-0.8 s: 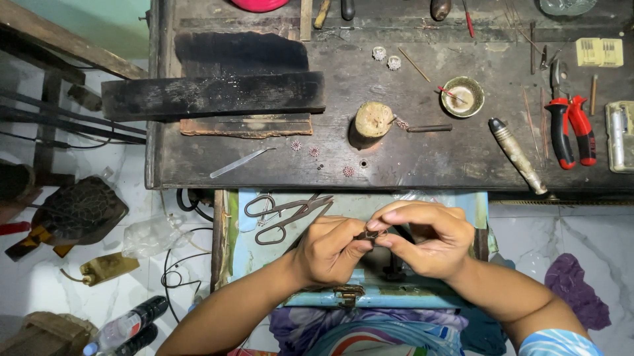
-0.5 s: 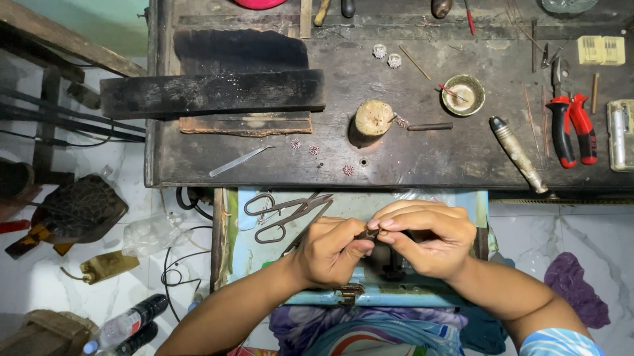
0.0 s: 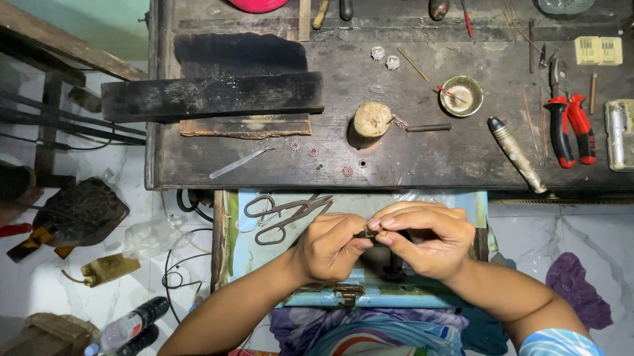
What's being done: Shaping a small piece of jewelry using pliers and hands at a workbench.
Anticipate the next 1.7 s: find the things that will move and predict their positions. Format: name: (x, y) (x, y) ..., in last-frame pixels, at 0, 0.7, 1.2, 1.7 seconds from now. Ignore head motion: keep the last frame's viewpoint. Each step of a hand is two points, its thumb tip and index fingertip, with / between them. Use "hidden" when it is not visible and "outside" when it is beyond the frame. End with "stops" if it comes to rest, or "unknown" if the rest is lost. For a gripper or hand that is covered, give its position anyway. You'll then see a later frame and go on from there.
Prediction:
small metal jewelry piece: (371, 233) (370, 241) (367, 254) (364, 253)
left hand: (367, 235)/(370, 238) (365, 234)/(370, 229) (365, 225)/(351, 233) (352, 218)/(340, 228)
right hand: (374, 234)/(383, 229) (370, 245)/(380, 239) (364, 256)/(371, 251) (366, 253)/(369, 251)

